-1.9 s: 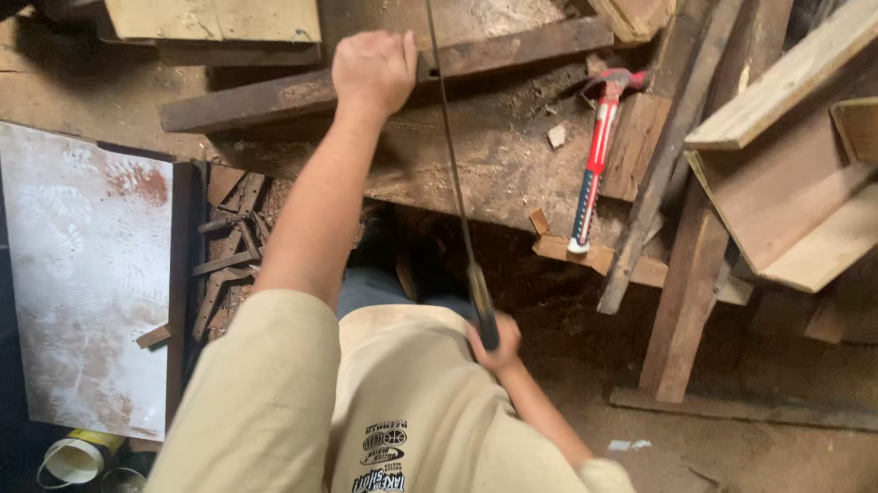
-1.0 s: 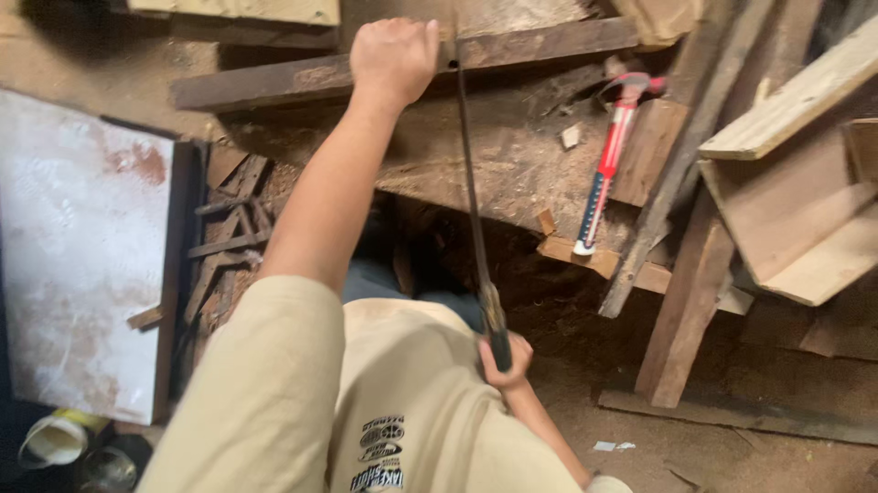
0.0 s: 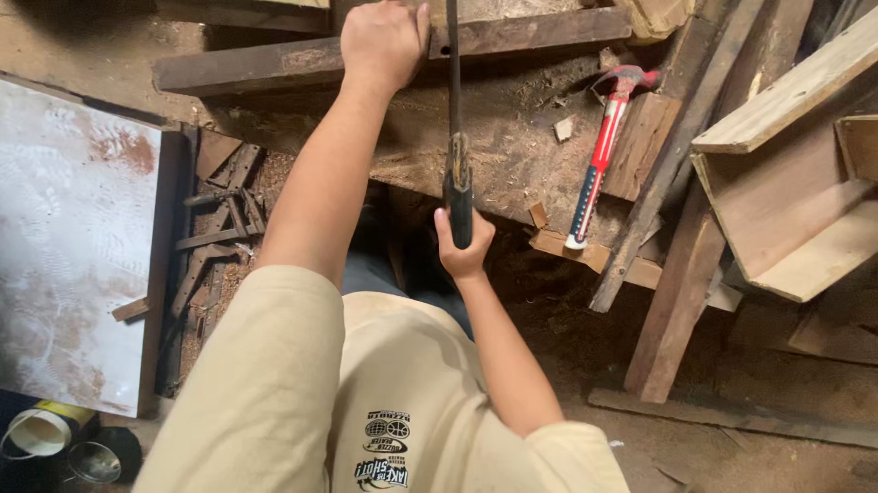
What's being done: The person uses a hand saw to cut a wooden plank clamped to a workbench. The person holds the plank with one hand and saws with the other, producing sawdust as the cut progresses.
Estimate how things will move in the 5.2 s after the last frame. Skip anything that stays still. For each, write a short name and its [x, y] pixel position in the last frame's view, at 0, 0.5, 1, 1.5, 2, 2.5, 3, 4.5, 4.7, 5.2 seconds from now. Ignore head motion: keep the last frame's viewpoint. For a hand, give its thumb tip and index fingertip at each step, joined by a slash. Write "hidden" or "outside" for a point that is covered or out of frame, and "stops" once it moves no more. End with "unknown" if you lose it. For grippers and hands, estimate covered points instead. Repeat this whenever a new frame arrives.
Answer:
hand saw with dark handle: [457, 130] [460, 161] [469, 217] [454, 150] [464, 134] [456, 197] [454, 168] [465, 206] [461, 202] [462, 198]
right hand: [449, 219]/[453, 222] [457, 267]/[460, 273] [472, 337]/[475, 334] [448, 257]/[453, 264] [458, 234]/[461, 240] [462, 326]/[466, 324] [453, 280]/[458, 284] [465, 325]/[468, 329] [470, 321]/[470, 320] [462, 323]/[465, 327]

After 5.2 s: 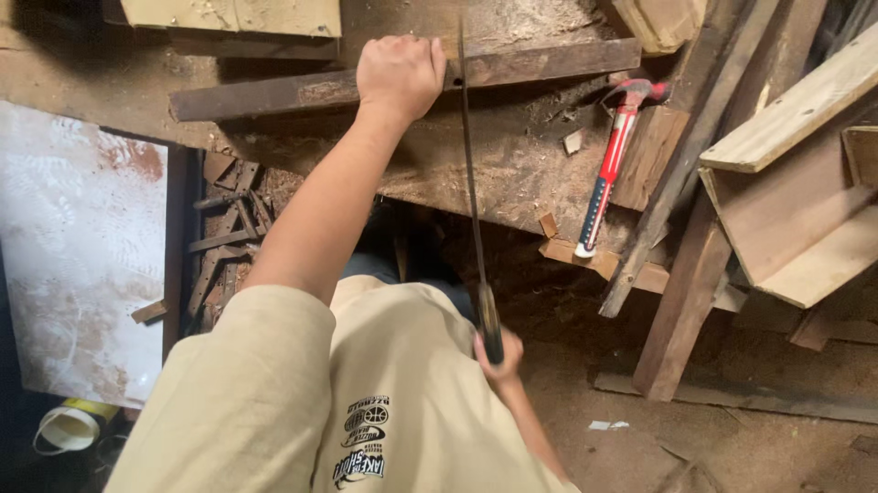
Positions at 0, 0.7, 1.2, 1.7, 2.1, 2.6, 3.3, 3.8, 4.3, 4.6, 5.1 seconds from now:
hand saw with dark handle: [473, 205] [463, 200] [465, 130] [467, 174] [466, 205] [460, 138] [469, 139] [462, 214] [466, 197] [468, 185] [463, 231]
long dark wooden plank: [406, 79] [408, 78] [408, 69] [412, 68] [408, 74] [406, 66] [408, 68] [394, 62] [406, 74] [402, 79] [398, 87]
left hand: [436, 38]/[419, 64] [429, 34]/[410, 66] [430, 30]/[407, 62] [429, 24]/[410, 46] [431, 27]/[411, 53] [431, 29]/[412, 50] [429, 28]/[406, 57] [428, 23]/[407, 55] [436, 29]/[413, 52] [430, 35]/[411, 60] [431, 29]/[410, 46]
right hand: [476, 329]/[480, 332] [470, 325]/[475, 325] [457, 219]/[461, 228] [470, 277]/[474, 284] [473, 318]/[478, 316] [451, 209]/[455, 212] [459, 221]/[463, 228] [479, 334]/[482, 342] [471, 308]/[475, 306] [472, 287]/[475, 291] [470, 329]/[473, 335]

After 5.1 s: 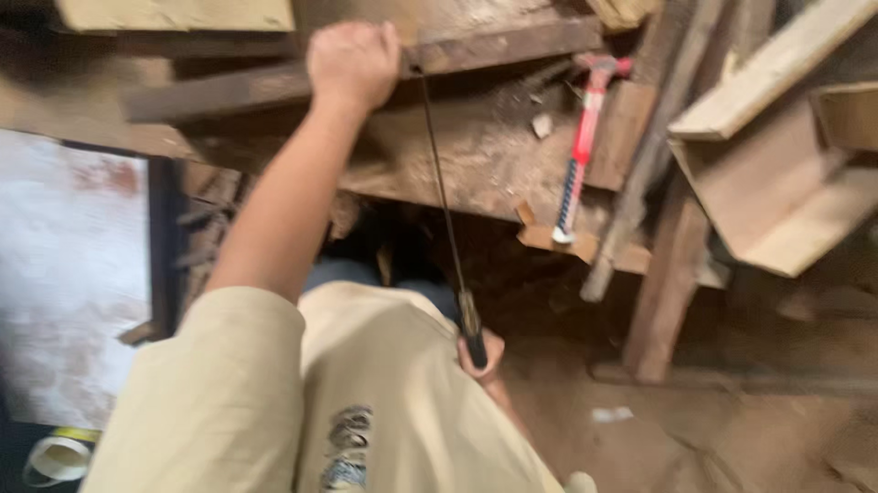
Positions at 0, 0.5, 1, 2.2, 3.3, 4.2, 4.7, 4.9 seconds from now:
hand saw with dark handle: [446, 216] [436, 101] [449, 179] [467, 217] [502, 159] [498, 123] [518, 113] [496, 115]
long dark wooden plank: [364, 71] [366, 48] [364, 55] [366, 43] [369, 61] [381, 80] [376, 76] [374, 76]
left hand: [390, 6]/[372, 27] [389, 3]/[376, 23] [389, 3]/[374, 36] outside/[381, 21] [423, 96]/[388, 3] [407, 124]/[375, 26] [397, 124]/[375, 36] [393, 121]/[375, 36]
right hand: [460, 315]/[464, 322] [432, 179]/[436, 180] [470, 293]/[474, 301] [472, 335]/[480, 342] [479, 290]/[476, 289] [542, 228]/[552, 225] [540, 226]/[542, 228] [512, 234]/[512, 235]

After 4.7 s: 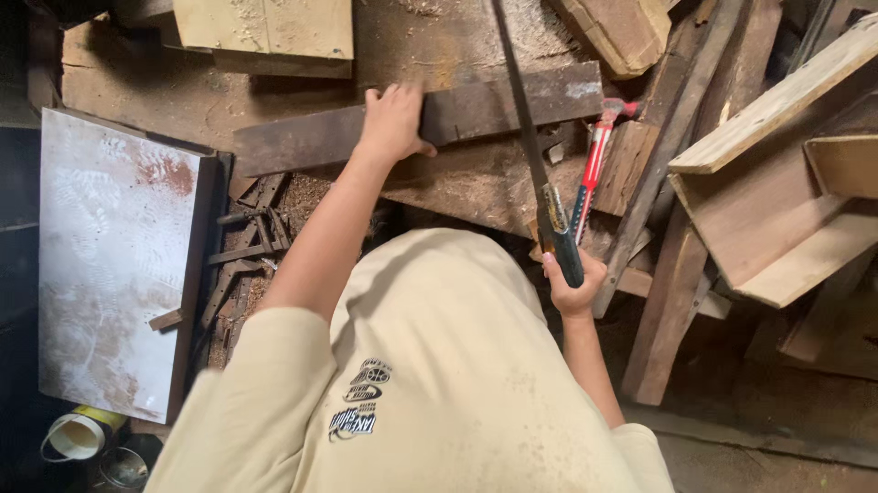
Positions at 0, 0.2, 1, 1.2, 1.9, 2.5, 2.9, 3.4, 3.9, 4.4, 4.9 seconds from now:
hand saw with dark handle: [535, 157] [516, 158] [506, 173] [503, 166] [509, 161] [490, 164] [465, 158] [465, 171] [462, 151] [472, 242] [461, 201]
long dark wooden plank: [418, 120] [417, 120] [420, 133] [416, 141] [411, 88] [403, 83] [406, 93] [416, 93] [411, 94] [415, 100] [409, 105]
left hand: [432, 160]/[422, 90] [429, 158]/[422, 90] [423, 160]/[420, 91] [420, 163]/[418, 122] [417, 108]/[418, 58] [420, 105]/[418, 55] [428, 112]/[427, 66] [447, 58]/[426, 89] [433, 55]/[415, 97] [429, 57]/[414, 92] [428, 61]/[414, 92]
right hand: [548, 253]/[551, 255] [524, 257]/[524, 259] [503, 265]/[505, 270] [509, 258]/[513, 260] [513, 249]/[511, 254] [497, 254]/[494, 263] [476, 253]/[475, 262] [468, 280]/[467, 288] [459, 247]/[458, 260] [472, 372]/[473, 364] [460, 324]/[463, 324]

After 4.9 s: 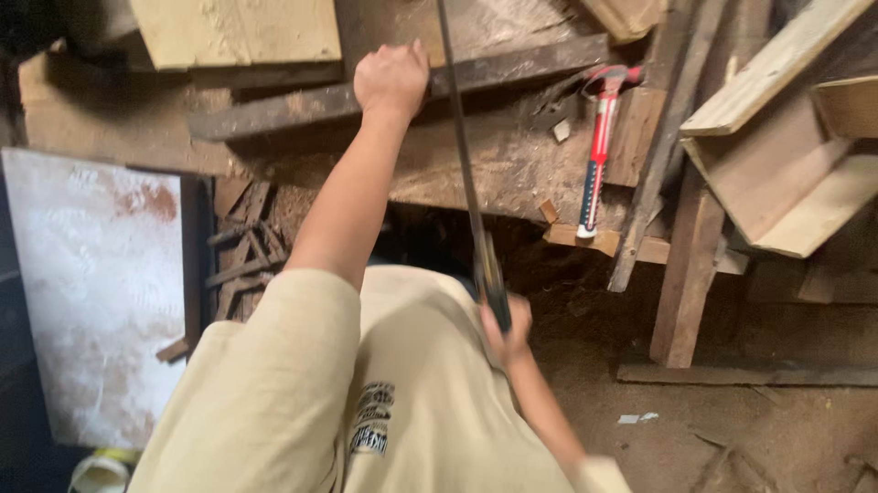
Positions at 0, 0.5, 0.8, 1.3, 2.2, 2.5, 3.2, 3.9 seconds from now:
hand saw with dark handle: [469, 185] [471, 144] [480, 234] [474, 194] [473, 201] [472, 181] [476, 217] [482, 230]
right hand: [484, 311]/[487, 311] [480, 246]/[477, 258] [497, 369]/[493, 364] [482, 329]/[481, 332] [487, 333]/[485, 338] [486, 306]/[483, 312] [489, 354]/[491, 356] [503, 365]/[496, 363]

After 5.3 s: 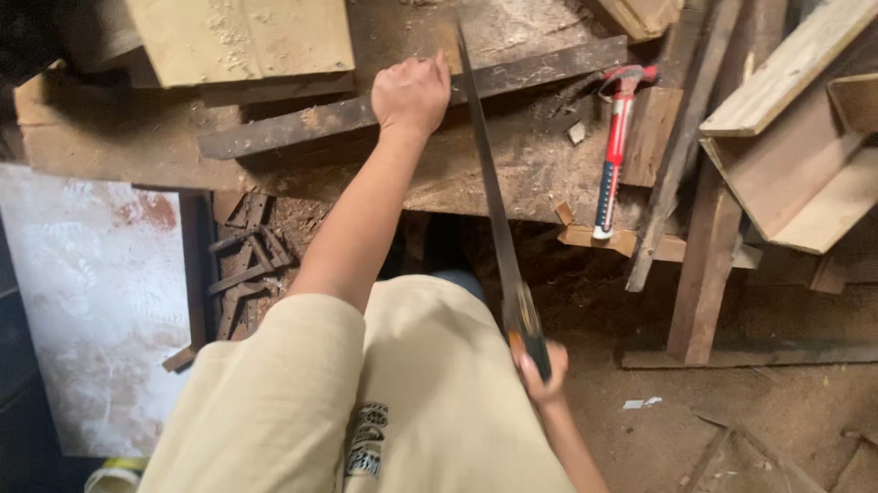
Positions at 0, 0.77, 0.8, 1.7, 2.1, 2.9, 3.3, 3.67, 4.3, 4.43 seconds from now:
hand saw with dark handle: [498, 219] [480, 173] [481, 163] [494, 230] [478, 177] [481, 205] [487, 209] [499, 255] [502, 262] [497, 237]
long dark wooden plank: [416, 99] [412, 111] [412, 110] [418, 102] [411, 109] [417, 109] [417, 108] [418, 105] [403, 115] [402, 108]
right hand: [519, 350]/[514, 355] [495, 276]/[493, 285] [494, 263]/[490, 271] [512, 348]/[508, 348] [483, 265]/[484, 269] [496, 311]/[494, 314] [507, 320]/[509, 327] [516, 377]/[512, 374] [521, 354]/[517, 359] [514, 354]/[510, 354]

